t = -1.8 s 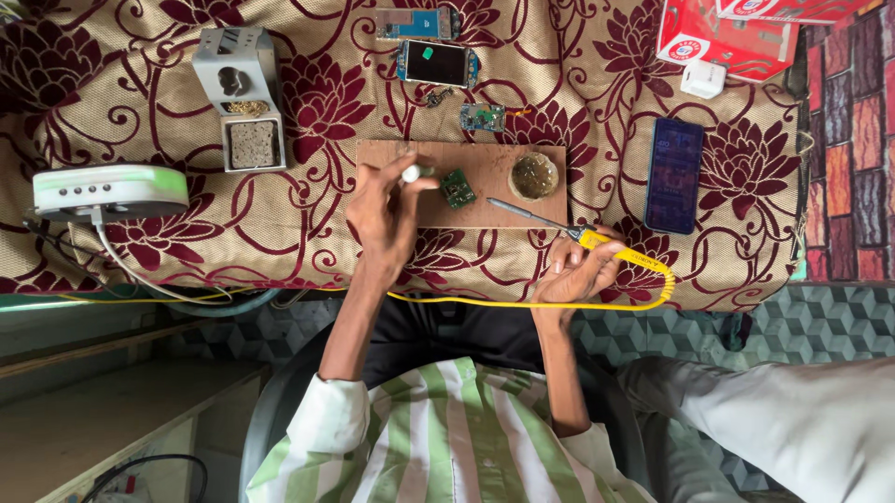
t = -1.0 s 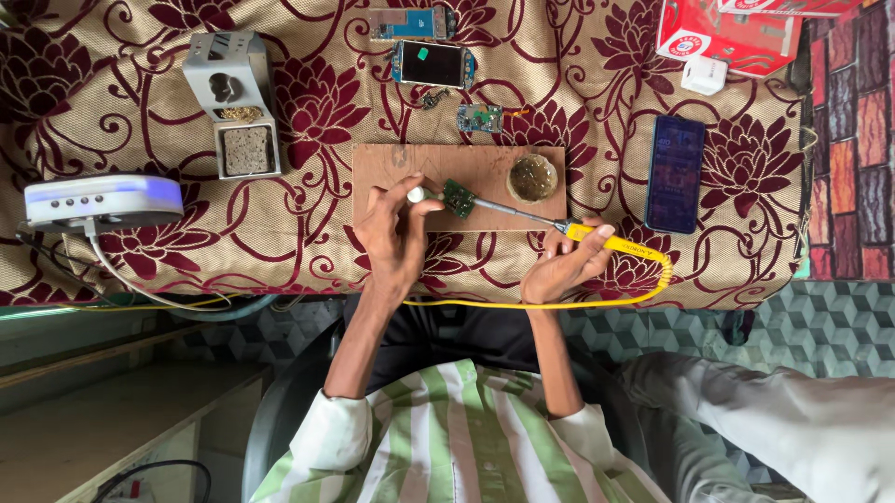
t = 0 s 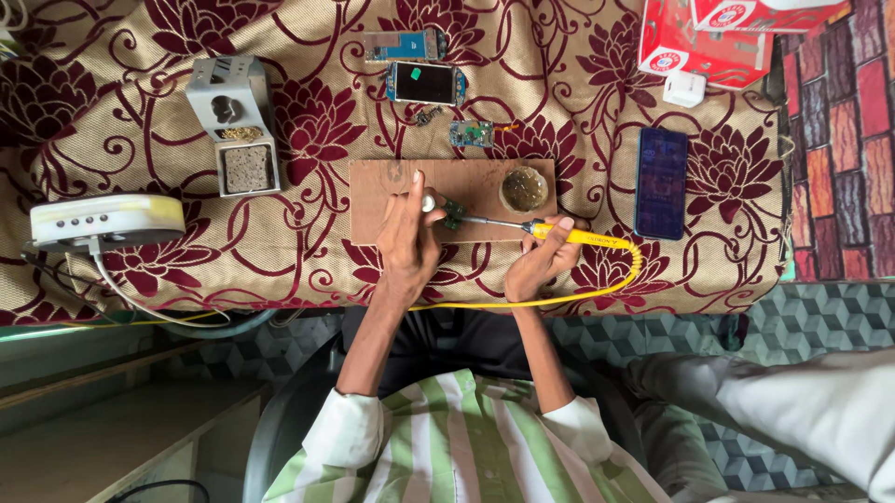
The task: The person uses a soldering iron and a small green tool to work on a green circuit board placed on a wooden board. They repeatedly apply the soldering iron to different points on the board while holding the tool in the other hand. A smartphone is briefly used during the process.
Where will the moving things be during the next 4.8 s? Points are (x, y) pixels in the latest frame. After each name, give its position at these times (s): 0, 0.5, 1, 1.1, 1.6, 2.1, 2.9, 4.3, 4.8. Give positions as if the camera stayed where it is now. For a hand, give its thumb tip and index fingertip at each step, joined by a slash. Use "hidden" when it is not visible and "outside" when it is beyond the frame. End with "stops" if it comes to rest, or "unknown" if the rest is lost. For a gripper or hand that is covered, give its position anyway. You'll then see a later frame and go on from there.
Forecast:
yellow soldering iron: (544, 231) (535, 230) (522, 212) (520, 207) (516, 207) (505, 203) (496, 220) (497, 222) (480, 219)
left hand: (435, 203)/(417, 171) (431, 202)/(408, 171) (431, 202)/(405, 170) (432, 203)/(406, 171) (426, 196)/(402, 165) (429, 199)/(405, 171) (427, 202)/(404, 173) (399, 258)/(427, 233) (485, 233)/(504, 189)
right hand: (569, 222)/(548, 227) (558, 218)/(540, 225) (504, 199)/(506, 204) (499, 196)/(505, 201) (504, 208)/(502, 198) (489, 208)/(494, 197) (486, 228)/(483, 215) (489, 227)/(485, 214) (477, 240)/(478, 204)

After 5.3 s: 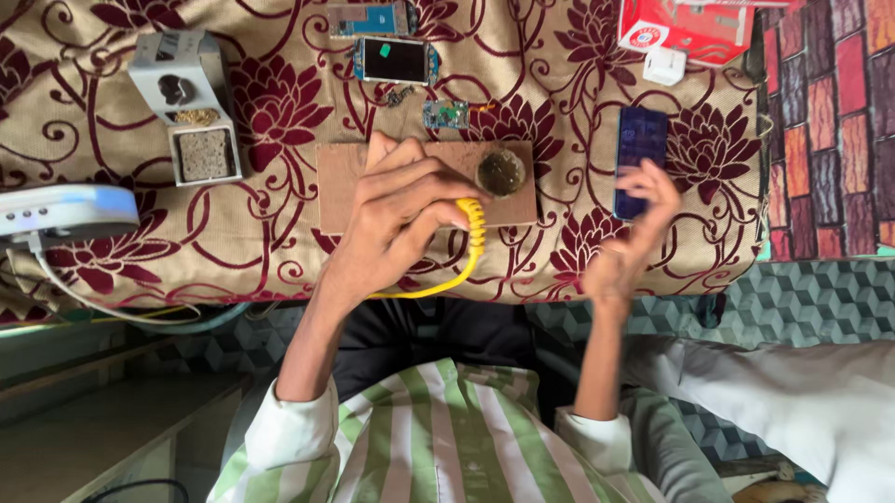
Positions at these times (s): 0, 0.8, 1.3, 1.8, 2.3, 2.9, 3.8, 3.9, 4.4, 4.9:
yellow soldering iron: (461, 208) (459, 200) (444, 192) (442, 202) (433, 194) (420, 197) (407, 195) (408, 194) (419, 205) (410, 206)
left hand: (460, 209)/(472, 198) (456, 204)/(462, 190) (448, 191)/(454, 184) (445, 199)/(452, 188) (436, 190)/(446, 187) (421, 187)/(435, 186) (409, 190)/(425, 182) (411, 190)/(426, 182) (412, 194)/(430, 191) (408, 200)/(423, 193)
right hand: (623, 234)/(640, 169) (674, 208)/(652, 182) (690, 240)/(668, 184) (699, 242)/(670, 189) (676, 224)/(640, 210) (681, 229)/(645, 216) (639, 200)/(650, 182) (639, 201)/(650, 180) (652, 186)/(675, 166) (689, 216)/(647, 191)

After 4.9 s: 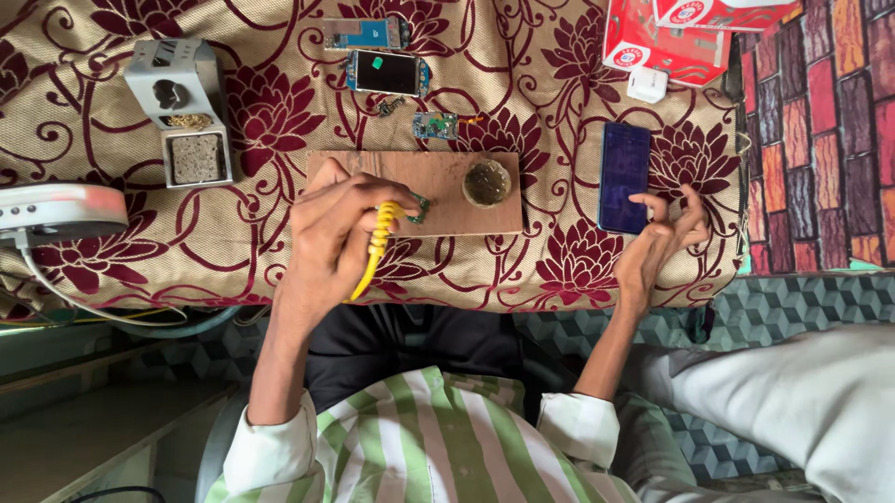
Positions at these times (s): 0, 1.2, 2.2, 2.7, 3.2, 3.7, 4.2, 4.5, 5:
right hand: (670, 229)/(632, 205) (665, 229)/(665, 184) (658, 228)/(631, 214) (662, 232)/(635, 206) (652, 216)/(635, 199) (675, 253)/(640, 203) (668, 247)/(630, 207) (668, 245)/(625, 224) (665, 239)/(627, 216)

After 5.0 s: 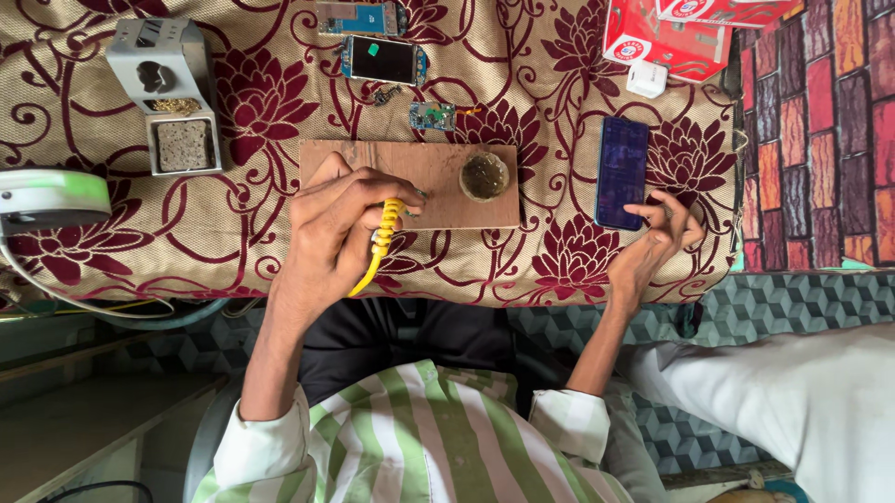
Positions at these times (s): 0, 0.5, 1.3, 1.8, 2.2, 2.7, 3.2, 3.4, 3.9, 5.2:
yellow soldering iron: (392, 208) (395, 211) (393, 210) (396, 213) (400, 215) (405, 222) (408, 225) (408, 224) (408, 224) (412, 233)
left hand: (389, 202)/(405, 197) (393, 205)/(409, 197) (391, 203)/(404, 197) (394, 213)/(409, 202) (397, 212)/(409, 206) (398, 220)/(413, 209) (395, 226)/(417, 217) (396, 227)/(414, 215) (395, 229)/(416, 219) (391, 239)/(413, 222)
right hand: (665, 237)/(625, 212) (664, 233)/(636, 201) (658, 219)/(628, 208) (652, 220)/(625, 200) (658, 229)/(627, 209) (665, 234)/(646, 191) (649, 240)/(640, 187) (657, 243)/(635, 203) (644, 239)/(623, 212) (627, 202)/(768, 220)

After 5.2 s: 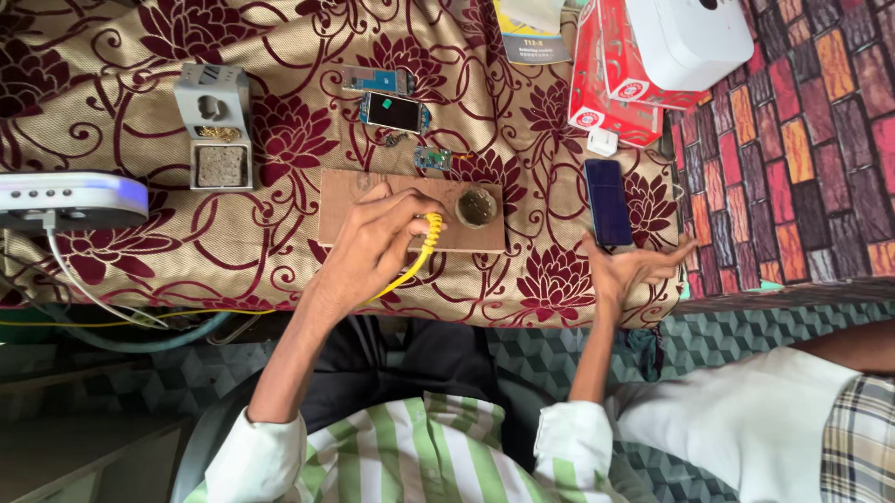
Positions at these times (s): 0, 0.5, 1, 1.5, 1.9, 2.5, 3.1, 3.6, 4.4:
yellow soldering iron: (432, 222) (439, 236) (449, 253) (418, 256) (445, 243) (447, 239) (437, 235) (488, 249) (578, 268)
small green and white screwdriver: hidden hidden hidden (416, 208) (416, 208) (416, 208) (416, 208) (416, 208) (398, 195)
blue smartphone: (607, 203) (607, 203) (607, 203) (607, 203) (638, 187) (636, 181) (698, 194) stops
left hand: (415, 227)/(434, 212) (423, 245)/(445, 225) (427, 264)/(448, 242) (420, 262)/(439, 240) (432, 248)/(443, 227) (438, 242)/(456, 219) (436, 234)/(451, 215) (497, 318)/(523, 295) (379, 248)/(394, 219)
right hand: (591, 233)/(698, 241) (483, 310)/(499, 312) (433, 256)/(438, 242) (419, 259)/(425, 234) (592, 212)/(672, 214) (632, 218)/(634, 233) (607, 236)/(619, 232) (498, 275)/(516, 260) (603, 313)/(607, 294)

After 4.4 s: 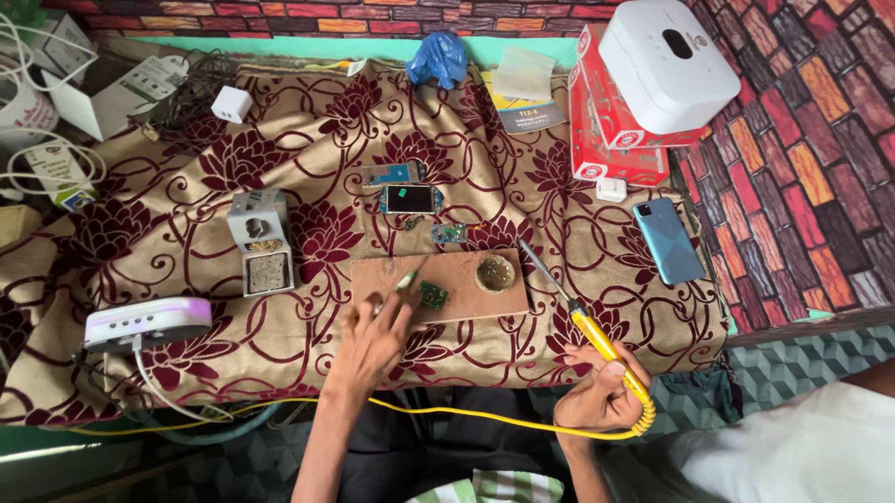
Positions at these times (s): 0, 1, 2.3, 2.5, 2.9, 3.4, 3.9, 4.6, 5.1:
yellow soldering iron: (586, 324) (577, 308) (555, 297) (576, 311) (492, 323) (408, 340) (406, 331) (422, 324) (413, 328)
small green and white screwdriver: (407, 281) (387, 287) (381, 290) (392, 284) (379, 297) stops
blue smartphone: (668, 240) (668, 240) (668, 240) (668, 240) (668, 240) (651, 236) (678, 214) (707, 256) (688, 277)
left hand: (401, 329)/(412, 300) (360, 315)/(365, 290) (381, 304)/(373, 295) (384, 328)/(378, 299) (470, 395)/(501, 388) (399, 379)/(403, 388) (389, 370)/(390, 378) (392, 351)/(401, 350) (385, 351)/(396, 343)
right hand: (618, 367)/(621, 346) (624, 318)/(600, 312) (595, 308)/(582, 304) (613, 327)/(605, 318) (494, 360)/(508, 346) (633, 245)/(662, 231) (687, 236)/(690, 242) (736, 284)/(712, 261) (716, 309)/(700, 283)

